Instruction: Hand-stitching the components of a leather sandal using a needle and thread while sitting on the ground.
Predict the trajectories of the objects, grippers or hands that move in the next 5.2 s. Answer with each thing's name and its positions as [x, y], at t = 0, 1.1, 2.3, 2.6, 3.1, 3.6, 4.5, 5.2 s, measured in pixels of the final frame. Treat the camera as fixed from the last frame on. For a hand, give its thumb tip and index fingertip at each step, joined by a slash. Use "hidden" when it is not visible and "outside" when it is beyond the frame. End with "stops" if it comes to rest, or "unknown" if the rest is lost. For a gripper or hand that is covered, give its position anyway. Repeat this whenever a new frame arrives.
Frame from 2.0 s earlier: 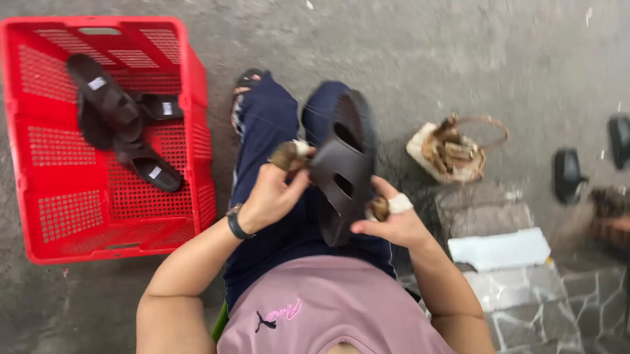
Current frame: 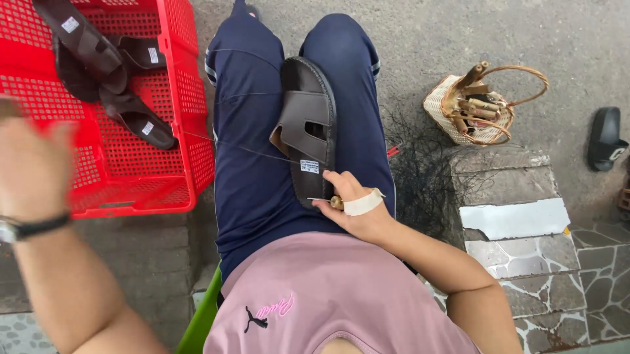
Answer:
dark brown leather sandal: [309, 133] [317, 125] [307, 135] [320, 137] [336, 146] [337, 149] [316, 139] [314, 145]
wooden-handled stitching awl: [335, 203] [359, 166] hidden hidden [385, 171] [382, 189] hidden [352, 173]
thin dark thread: hidden hidden hidden [229, 134] [255, 167] [259, 163] [266, 157] hidden
right hand: [318, 205]/[325, 174] [362, 168]/[337, 151] [342, 171]/[327, 160] [342, 177]/[333, 165] [372, 174]/[372, 158] [367, 190]/[369, 172] [349, 175]/[338, 162] [355, 180]/[337, 168]

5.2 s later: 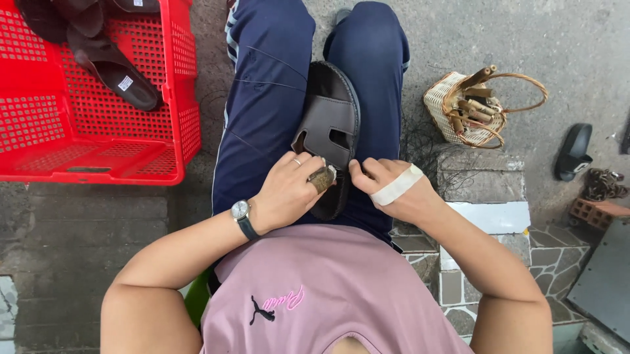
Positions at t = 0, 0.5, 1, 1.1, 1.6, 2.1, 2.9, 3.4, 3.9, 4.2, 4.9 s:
dark brown leather sandal: [330, 138] [331, 127] [332, 131] [332, 131] [331, 125] [331, 124] [331, 127] [334, 128] [338, 125] [336, 126] [334, 131]
wooden-handled stitching awl: [366, 172] [369, 169] [373, 166] [373, 165] [376, 171] [379, 176] [375, 176] [372, 176] [381, 165] hidden hidden
left hand: [334, 180]/[317, 181] [336, 188]/[338, 177] [338, 191]/[332, 173] [330, 178]/[322, 162] [359, 170]/[351, 154] [325, 175]/[318, 160] [248, 130]/[251, 104] [297, 93]/[302, 130] [346, 180]/[334, 143] [357, 181]/[355, 148] [331, 172]/[326, 160]
right hand: [367, 180]/[352, 166] [363, 175]/[352, 160] [368, 172]/[354, 160] [368, 170]/[355, 159] [391, 174]/[365, 158] [360, 182]/[357, 180] [508, 121]/[486, 107] [369, 158]/[346, 142] [377, 174]/[357, 160] [364, 173]/[360, 167] [366, 173]/[361, 164]

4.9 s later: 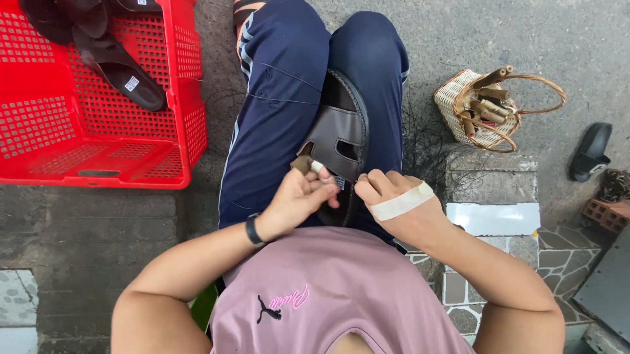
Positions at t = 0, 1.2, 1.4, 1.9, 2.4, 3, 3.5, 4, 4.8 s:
wooden-handled stitching awl: hidden [387, 200] [384, 199] [375, 197] [386, 177] hidden hidden [396, 181] [432, 206]
thin dark thread: hidden [362, 184] [373, 180] hidden hidden hidden hidden hidden [377, 183]
left hand: [334, 186]/[329, 174] [326, 192]/[324, 182] [196, 139]/[200, 122] [326, 198]/[328, 213] [316, 157]/[314, 127] [355, 199]/[347, 152] [325, 212]/[339, 210] [333, 191]/[329, 177] [326, 193]/[326, 182]
right hand: [369, 190]/[363, 181] [387, 188]/[383, 184] [624, 216]/[601, 199] [374, 182]/[356, 161] [383, 184]/[363, 172] [366, 182]/[356, 173] [371, 182]/[361, 173] [393, 185]/[374, 166] [423, 205]/[412, 190]

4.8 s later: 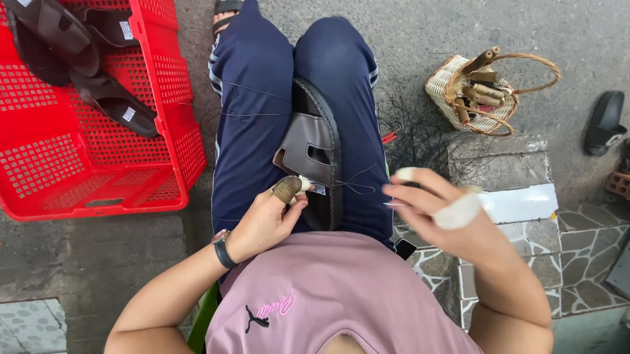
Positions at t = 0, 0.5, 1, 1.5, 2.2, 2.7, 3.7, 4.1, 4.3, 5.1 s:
wooden-handled stitching awl: [408, 205] [384, 194] [413, 223] [425, 175] [365, 177] hidden hidden hidden [356, 229] [358, 199]
thin dark thread: [354, 186] [344, 185] [356, 201] [357, 173] [247, 153] hidden hidden [360, 168] [355, 171] [356, 160]
left hand: [307, 201]/[307, 190] [310, 196]/[308, 194] [292, 196]/[293, 198] [284, 190]/[267, 168] [222, 126]/[198, 113] [341, 204]/[320, 163] [314, 196]/[316, 189] [325, 194]/[321, 188] [322, 208]/[322, 197] [257, 170]/[245, 159]
right hand: [401, 204]/[387, 190] [354, 207]/[353, 205] [387, 217]/[388, 217] [413, 164]/[403, 144] [353, 186]/[333, 166] [370, 200]/[344, 175] [356, 186]/[342, 175] [418, 181]/[383, 158] [357, 228]/[338, 224] [447, 162]/[454, 128]

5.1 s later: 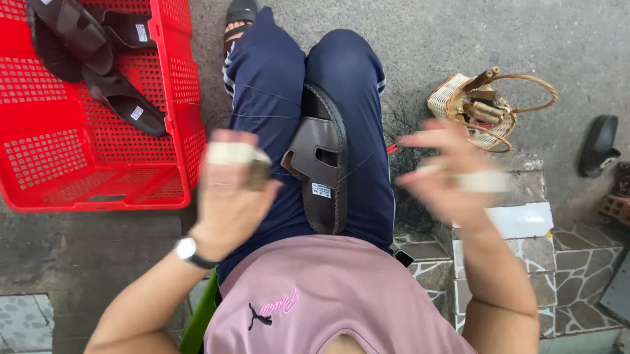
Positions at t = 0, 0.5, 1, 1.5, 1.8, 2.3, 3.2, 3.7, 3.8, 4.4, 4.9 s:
wooden-handled stitching awl: [362, 204] [364, 187] [373, 181] hidden hidden hidden [379, 197] [568, 178] [555, 160] [357, 197] [366, 182]
thin dark thread: [360, 165] hidden hidden hidden hidden hidden [348, 188] [371, 182] [361, 181] hidden hidden
left hand: [265, 171]/[254, 160] [262, 124]/[266, 152] [340, 205]/[332, 156] [343, 218]/[334, 151] [317, 188]/[311, 157] [321, 204]/[323, 198] [314, 210]/[317, 197] [192, 188]/[195, 181] [164, 173]/[165, 158] [298, 189]/[302, 201] [327, 203]/[319, 159]
right hand: [448, 171]/[456, 139] [359, 184]/[341, 161] [372, 186]/[349, 179] [356, 192]/[345, 182] [359, 192]/[340, 166] [362, 194]/[349, 178] [359, 198]/[357, 196] [536, 167]/[541, 160] [538, 164]/[543, 152] [358, 181]/[335, 164] [367, 192]/[345, 177]

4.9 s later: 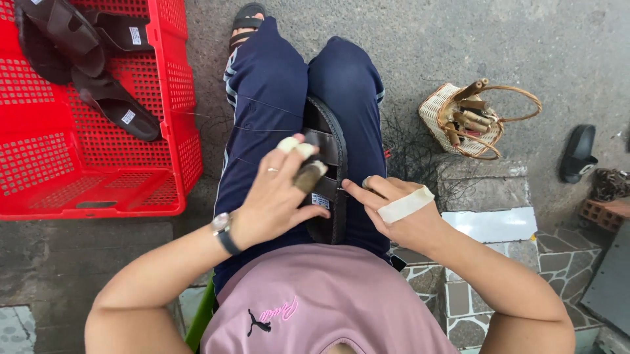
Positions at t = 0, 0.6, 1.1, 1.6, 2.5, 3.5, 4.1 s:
wooden-handled stitching awl: [366, 189] [353, 189] hidden hidden hidden [383, 193] [376, 183]
thin dark thread: hidden hidden [311, 189] [331, 186] [363, 182] [363, 183] [258, 164]
left hand: [328, 210]/[320, 166] [335, 214]/[325, 175] [301, 187]/[295, 173] [326, 198]/[319, 189] [323, 201]/[319, 191] [286, 199]/[272, 182] [229, 136]/[208, 130]
right hand: [367, 199]/[345, 185] [369, 196]/[349, 186] [357, 195]/[351, 187] [355, 193]/[349, 183] [417, 204]/[382, 176] [362, 199]/[361, 163] [370, 190]/[348, 179]

